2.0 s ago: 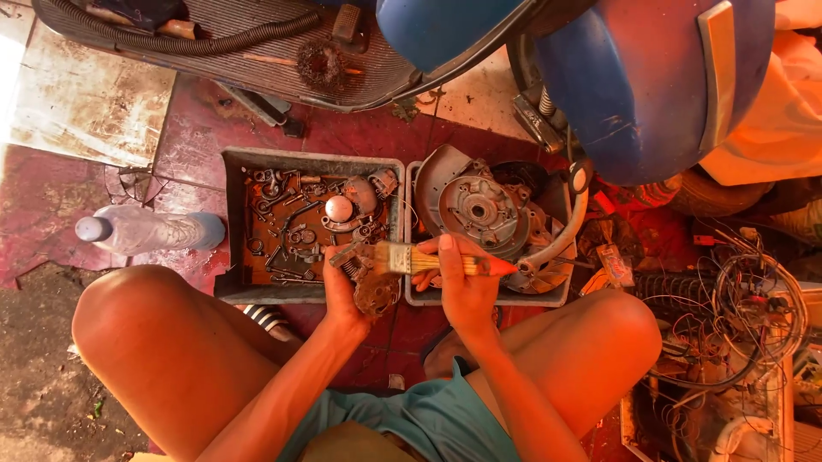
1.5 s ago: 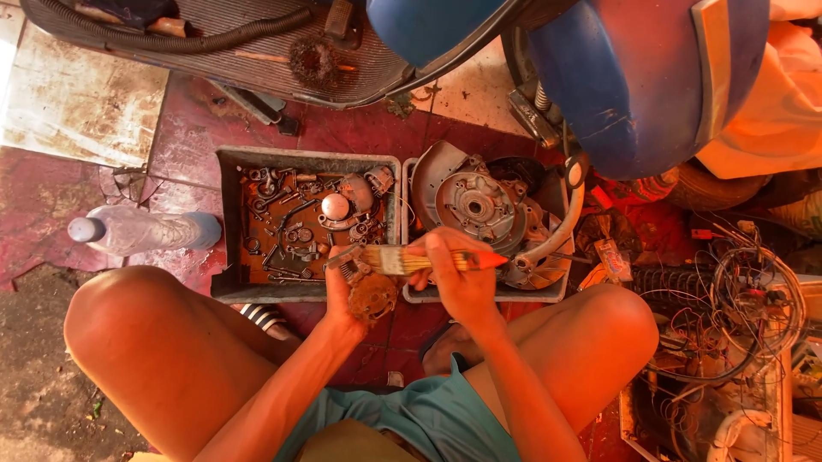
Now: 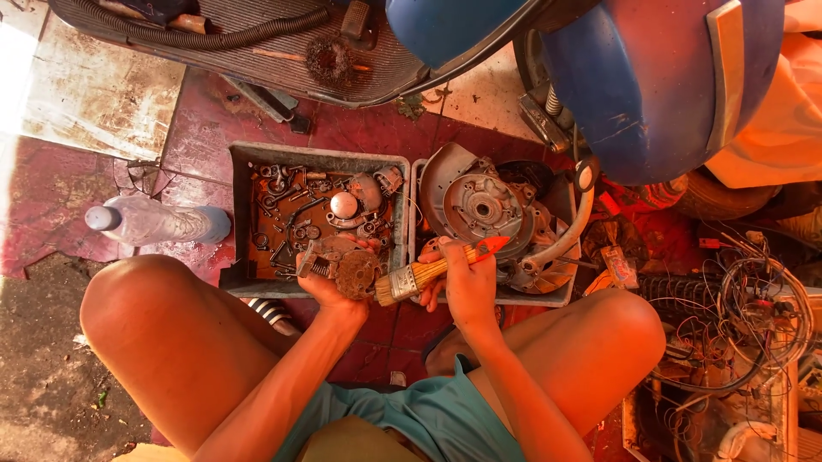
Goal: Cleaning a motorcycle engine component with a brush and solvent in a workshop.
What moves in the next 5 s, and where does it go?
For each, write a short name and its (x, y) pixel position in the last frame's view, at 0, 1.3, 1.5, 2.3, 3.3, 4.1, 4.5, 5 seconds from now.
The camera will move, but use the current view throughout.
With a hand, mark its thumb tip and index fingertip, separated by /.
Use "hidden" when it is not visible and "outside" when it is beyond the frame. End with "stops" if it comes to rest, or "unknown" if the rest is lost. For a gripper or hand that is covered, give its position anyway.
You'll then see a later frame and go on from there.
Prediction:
paintbrush with red-tipped wooden handle: (441, 268) (434, 272) (440, 298) (434, 306) (435, 303) (433, 304) (430, 305) (423, 315)
left hand: (294, 249)/(346, 239) (310, 243)/(355, 238) (312, 240)/(351, 238) (313, 242)/(358, 238) (314, 246)/(352, 240) (301, 240)/(353, 236) (306, 243)/(357, 240) (317, 240)/(362, 233)
right hand: (448, 241)/(423, 256) (422, 250)/(410, 271) (426, 279)/(411, 294) (419, 295)/(410, 307) (417, 290)/(403, 302) (417, 289)/(406, 305) (407, 289)/(406, 305) (397, 296)/(394, 302)

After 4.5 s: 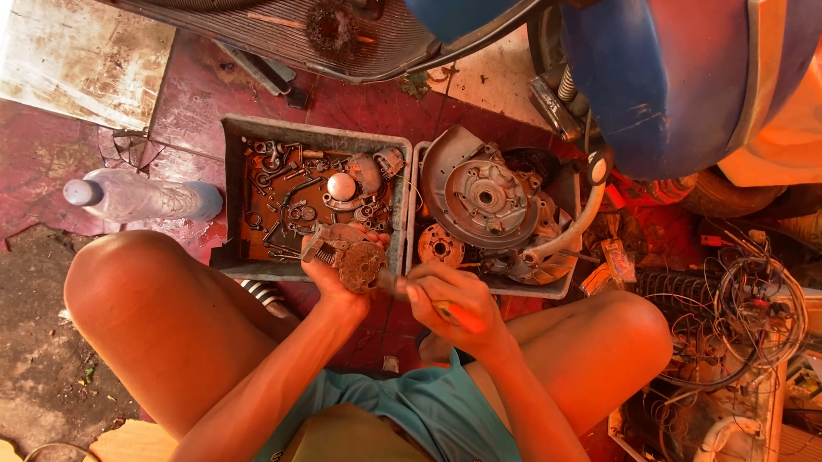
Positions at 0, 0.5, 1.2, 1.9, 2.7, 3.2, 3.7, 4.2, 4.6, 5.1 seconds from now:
paintbrush with red-tipped wooden handle: (433, 302) (426, 312) (409, 311) (433, 272) (470, 259) (465, 256) (454, 255) (432, 251) (430, 263) (421, 272)
metal engine part with spring: (351, 255) (352, 251) (339, 246) (353, 255) (351, 254) (363, 243) (366, 236) (373, 247) (364, 248) (366, 243)
left hand: (303, 230)/(356, 228) (315, 227)/(361, 222) (307, 220)/(356, 217) (324, 218)/(372, 226) (316, 218)/(367, 222) (324, 219)/(371, 213) (342, 205)/(371, 208) (355, 205)/(373, 214) (341, 207)/(354, 222) (336, 203)/(357, 207)
right hand: (410, 284)/(408, 300) (399, 291)/(396, 297) (387, 303)/(385, 293) (439, 244)/(414, 261) (471, 234)/(443, 244) (477, 237)/(444, 234) (463, 236)/(439, 235) (423, 231)/(406, 239) (429, 247)/(405, 254) (409, 258)/(392, 254)

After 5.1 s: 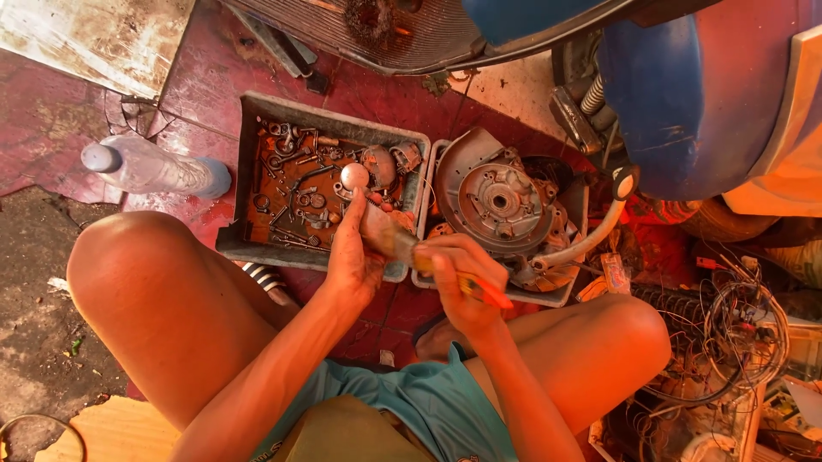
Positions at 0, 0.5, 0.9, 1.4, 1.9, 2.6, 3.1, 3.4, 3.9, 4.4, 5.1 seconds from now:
paintbrush with red-tipped wooden handle: (447, 268) (436, 262) (420, 272) (430, 268) (431, 263) (484, 223) (476, 229) (474, 232) (481, 234) (477, 246) (467, 252)
metal engine part with spring: (383, 234) (391, 239) (391, 225) (395, 239) (399, 239) (418, 252) (422, 259) (420, 258) (421, 256) (415, 253) (381, 233)
left hand: (356, 190)/(376, 196) (359, 205)/(392, 214) (344, 202)/(386, 216) (363, 209)/(372, 205) (368, 209)/(357, 215) (453, 267)/(426, 239) (452, 272)/(434, 236) (447, 271)/(427, 230) (446, 275)/(426, 232) (396, 213)/(407, 214) (381, 202)/(383, 198)
right hand: (438, 253)/(418, 248) (427, 248)/(411, 238) (402, 270)/(393, 250) (425, 262)/(407, 246) (418, 246)/(405, 247) (493, 197)/(457, 201) (485, 198)/(451, 224) (481, 204)/(451, 215) (490, 202)/(458, 209) (481, 217)/(451, 233) (482, 231)/(447, 243)

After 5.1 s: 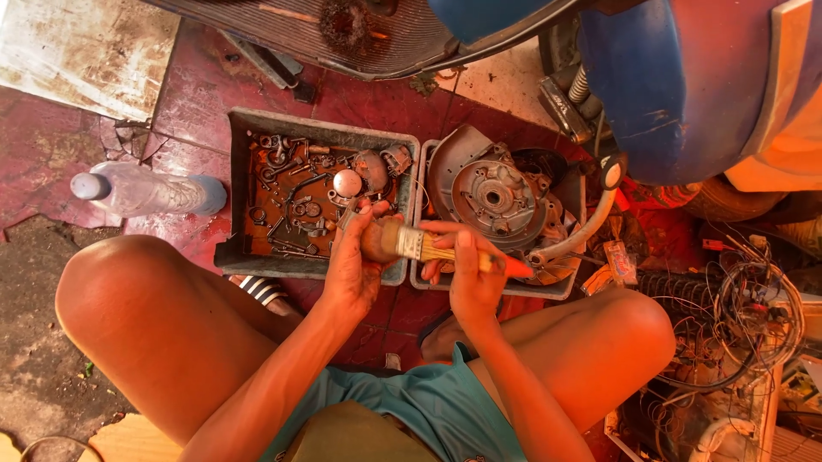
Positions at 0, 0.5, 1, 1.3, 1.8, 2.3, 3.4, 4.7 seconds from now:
paintbrush with red-tipped wooden handle: (455, 253) (442, 255) (432, 266) (432, 268) (422, 291) (437, 287) (431, 256) (384, 268)
metal engine part with spring: (372, 239) (362, 245) (377, 270) (369, 283) (371, 286) (386, 285) (382, 234) (360, 226)
left hand: (370, 208)/(374, 204) (356, 220)/(370, 202) (363, 232)/(352, 230) (337, 244)/(357, 247) (351, 244)/(375, 242) (363, 255)/(377, 255) (365, 198)/(381, 200) (331, 204)/(350, 197)
right hand: (467, 232)/(434, 245) (423, 244)/(413, 233) (404, 247)/(400, 271) (408, 252)/(401, 267) (395, 273)/(392, 293) (405, 271)/(404, 288) (414, 238)/(418, 279) (392, 257)/(384, 294)

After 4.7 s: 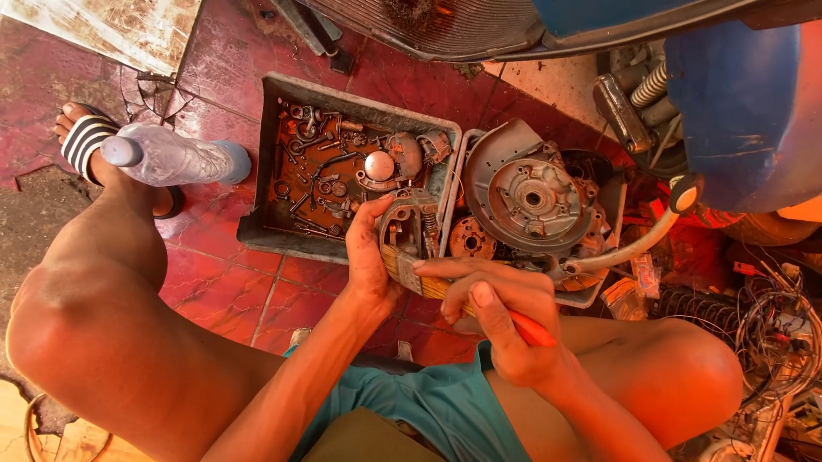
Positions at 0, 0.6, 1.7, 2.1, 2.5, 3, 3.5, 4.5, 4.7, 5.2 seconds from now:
paintbrush with red-tipped wooden handle: (462, 298) (462, 312) (471, 284) (484, 291) (470, 296) (471, 320) (480, 320) (477, 273) (476, 285) (509, 282)
metal engine part with spring: (410, 231) (410, 242) (426, 258) (425, 260) (414, 260) (418, 255) (429, 264) (415, 257) (410, 254) (419, 265)
left hand: (382, 205)/(401, 199) (381, 211)/(413, 209) (401, 221)/(429, 232) (403, 225)/(425, 233) (388, 232)/(409, 233) (391, 228)/(424, 222) (409, 228)/(437, 231) (392, 224)/(395, 221) (381, 221)/(384, 221) (400, 227)/(421, 236)
right hand: (476, 291)/(456, 324) (429, 325)/(449, 331) (463, 260)/(454, 313) (467, 260)/(454, 308) (461, 259)/(442, 315) (444, 315)/(449, 332) (444, 307)/(452, 334) (469, 238)/(461, 297) (465, 242)/(459, 304) (501, 248)/(493, 309)

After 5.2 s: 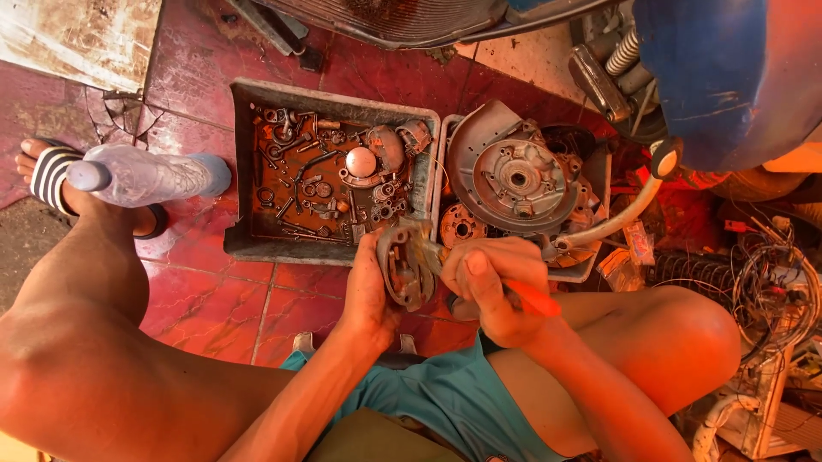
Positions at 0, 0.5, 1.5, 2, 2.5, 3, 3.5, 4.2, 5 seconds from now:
paintbrush with red-tipped wooden handle: (485, 277) (525, 288) (552, 306) (549, 300) (548, 306) (549, 324) (560, 325) (575, 318) (581, 323)
metal engine part with spring: (405, 266) (409, 267) (399, 274) (400, 286) (399, 282) (400, 283) (391, 279) (385, 284) (385, 286)
left hand: (381, 230)/(404, 236) (384, 221)/(411, 233) (379, 227)/(406, 252) (390, 236)/(432, 230) (372, 232)/(437, 224) (373, 232)/(438, 226) (365, 230)/(425, 221) (369, 246)/(421, 227) (372, 270)/(412, 234)
right hand: (472, 244)/(473, 306) (520, 260)/(514, 322) (556, 288)/(546, 330) (552, 267)/(548, 325) (533, 291)/(547, 332) (541, 322)/(542, 351) (551, 312)/(554, 355) (597, 294)/(569, 344) (627, 318)/(568, 356)

